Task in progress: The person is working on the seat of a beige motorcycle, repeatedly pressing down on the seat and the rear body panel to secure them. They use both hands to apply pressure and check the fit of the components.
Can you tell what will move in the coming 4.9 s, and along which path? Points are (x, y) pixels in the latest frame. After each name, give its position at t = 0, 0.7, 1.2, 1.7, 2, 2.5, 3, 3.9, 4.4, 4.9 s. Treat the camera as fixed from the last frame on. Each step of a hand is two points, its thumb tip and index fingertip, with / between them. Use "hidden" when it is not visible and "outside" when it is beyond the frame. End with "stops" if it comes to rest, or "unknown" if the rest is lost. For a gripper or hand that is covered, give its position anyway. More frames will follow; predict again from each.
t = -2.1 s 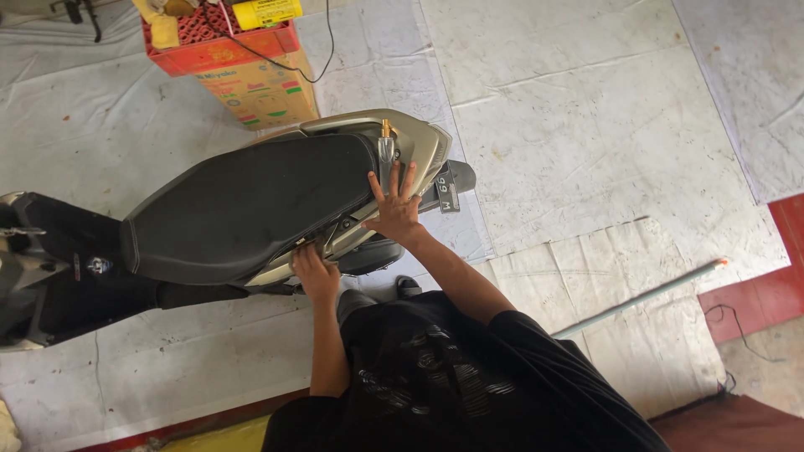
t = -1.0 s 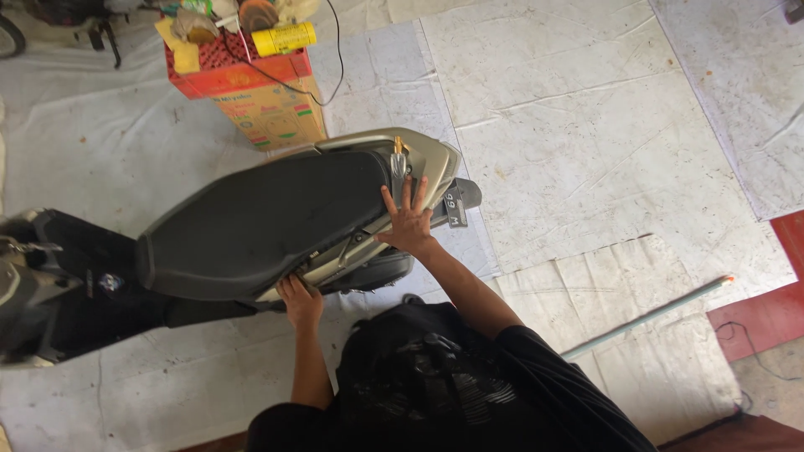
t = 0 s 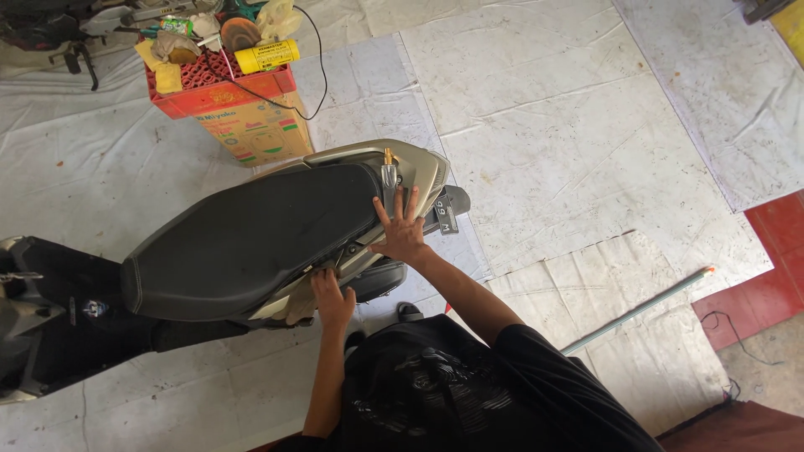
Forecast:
beige wiping cloth: (305, 299) (304, 294) (295, 289) (304, 282) (287, 288) (297, 292) (291, 291) (296, 288) (292, 289) (289, 294)
left hand: (347, 288)/(330, 266) (335, 292)/(320, 271) (313, 297)/(298, 272) (323, 293)/(312, 264) (309, 300)/(296, 273) (301, 305)/(288, 277) (343, 285)/(328, 260) (335, 285)/(323, 259) (335, 281)/(320, 258) (305, 299)/(287, 275)

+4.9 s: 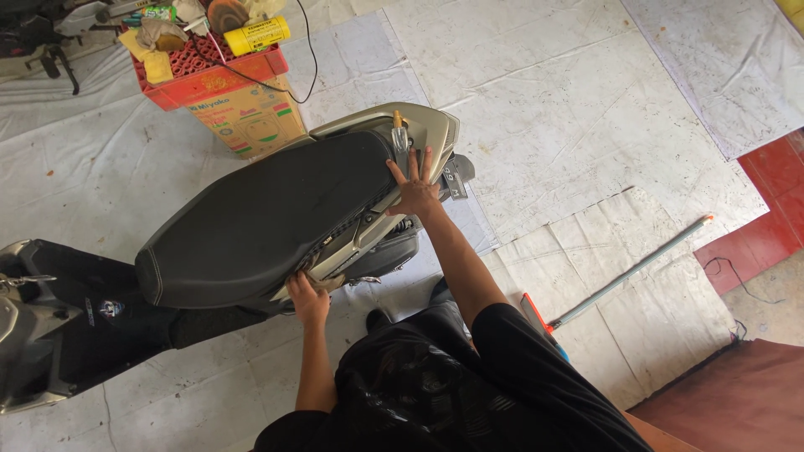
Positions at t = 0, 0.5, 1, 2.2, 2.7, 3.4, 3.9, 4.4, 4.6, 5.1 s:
beige wiping cloth: (306, 284) (332, 258) (299, 284) (314, 282) (328, 258) (321, 264) (316, 267) (306, 278) stops
left hand: (323, 287)/(303, 265) (362, 266)/(347, 240) (363, 273)/(342, 246) (328, 287)/(304, 262) (350, 268)/(341, 240) (358, 265)/(347, 238) (369, 262)/(350, 236) (328, 289)/(304, 263) (360, 270)/(341, 245) (332, 284)/(317, 261)

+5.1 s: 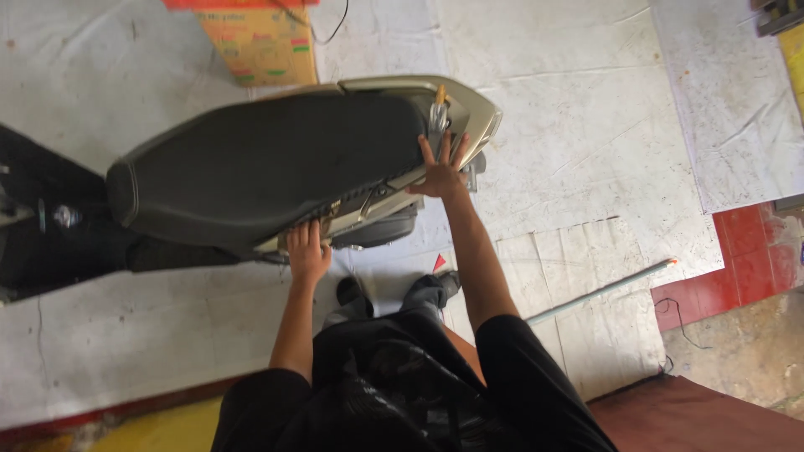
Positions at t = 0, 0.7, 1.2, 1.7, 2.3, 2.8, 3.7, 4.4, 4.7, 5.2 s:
beige wiping cloth: (299, 237) (306, 239) (315, 228) (300, 229) (308, 229) (311, 233) (301, 238) (294, 245) (330, 232) (304, 246)
left hand: (327, 248)/(318, 220) (349, 235)/(339, 211) (367, 230)/(359, 204) (322, 243)/(316, 216) (326, 242)/(322, 215) (363, 233)/(353, 205) (353, 236)/(339, 211) (342, 241)/(323, 216) (378, 233)/(361, 205) (346, 236)/(323, 217)
right hand: (404, 193)/(420, 137) (398, 192)/(415, 135) (399, 191)/(416, 130) (398, 189)/(414, 133) (398, 188)/(412, 133) (402, 184)/(415, 132) (403, 181)/(416, 132) (404, 187)/(417, 137) (400, 193)/(412, 141) (405, 203)/(408, 152)

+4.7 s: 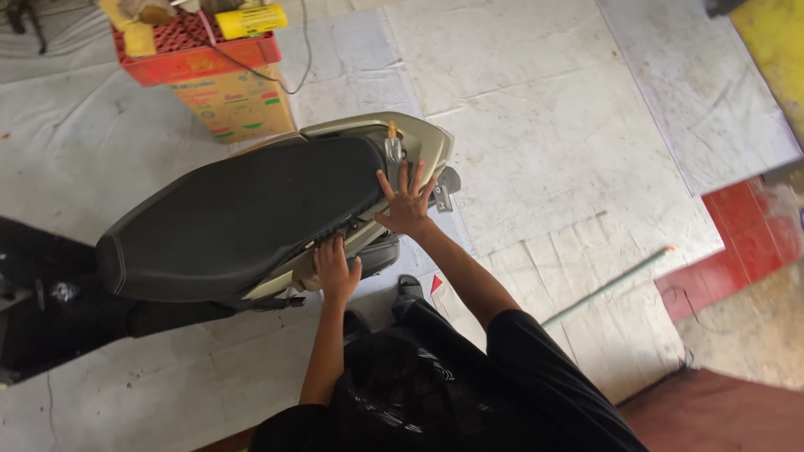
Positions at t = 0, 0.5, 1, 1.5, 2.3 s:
beige wiping cloth: (312, 266) (288, 284) (294, 278) (314, 273) (311, 271)
left hand: (360, 260)/(338, 235) (328, 268)/(303, 252) (318, 279)/(294, 259) (348, 266)/(323, 245) (340, 267)/(316, 249)
right hand: (374, 218)/(379, 166) (380, 227)/(375, 178) (385, 228)/(382, 179) (389, 225)/(384, 178) (394, 221)/(387, 174)

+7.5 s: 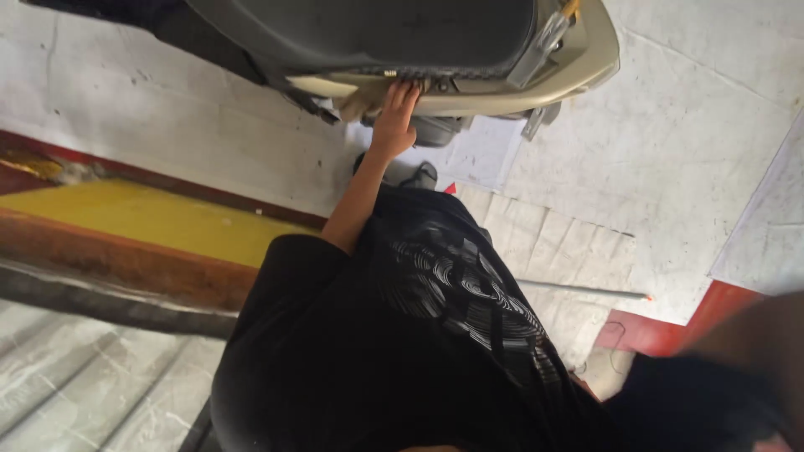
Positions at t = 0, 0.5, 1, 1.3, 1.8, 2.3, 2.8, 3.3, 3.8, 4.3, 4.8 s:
beige wiping cloth: (368, 99) (359, 81) (370, 83) (341, 86) (374, 89) (373, 99) (362, 93) (349, 83) (364, 86) (368, 91) (346, 81)
left hand: (405, 120)/(417, 82) (384, 111)/(388, 69) (378, 110)/(392, 78) (378, 114)/(382, 82) (371, 113)/(384, 82) (409, 128)/(426, 92) (409, 126)/(420, 85) (361, 110)/(361, 68) (379, 112)/(386, 75) (414, 122)/(424, 86) (403, 109)/(399, 69)

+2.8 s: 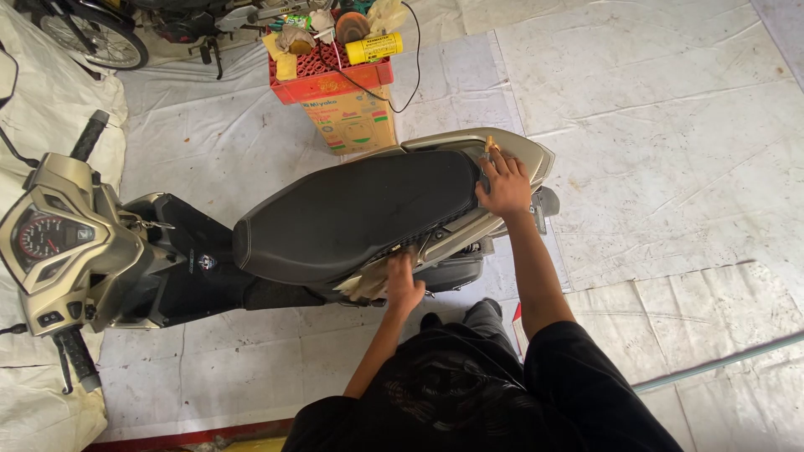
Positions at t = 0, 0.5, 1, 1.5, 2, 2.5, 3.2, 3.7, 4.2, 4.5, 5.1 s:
beige wiping cloth: (373, 279) (362, 277) (373, 274) (376, 275) (361, 277) (360, 278) (352, 280) (361, 278) (365, 271) (360, 275) (374, 271)
left hand: (417, 281)/(408, 251) (380, 290)/(366, 264) (393, 283)/(384, 258) (418, 276)/(410, 250) (409, 273)/(392, 250) (379, 286)/(362, 265) (370, 291)/(354, 268) (402, 278)/(395, 254) (418, 277)/(408, 247) (390, 271)/(377, 250) (424, 266)/(411, 242)

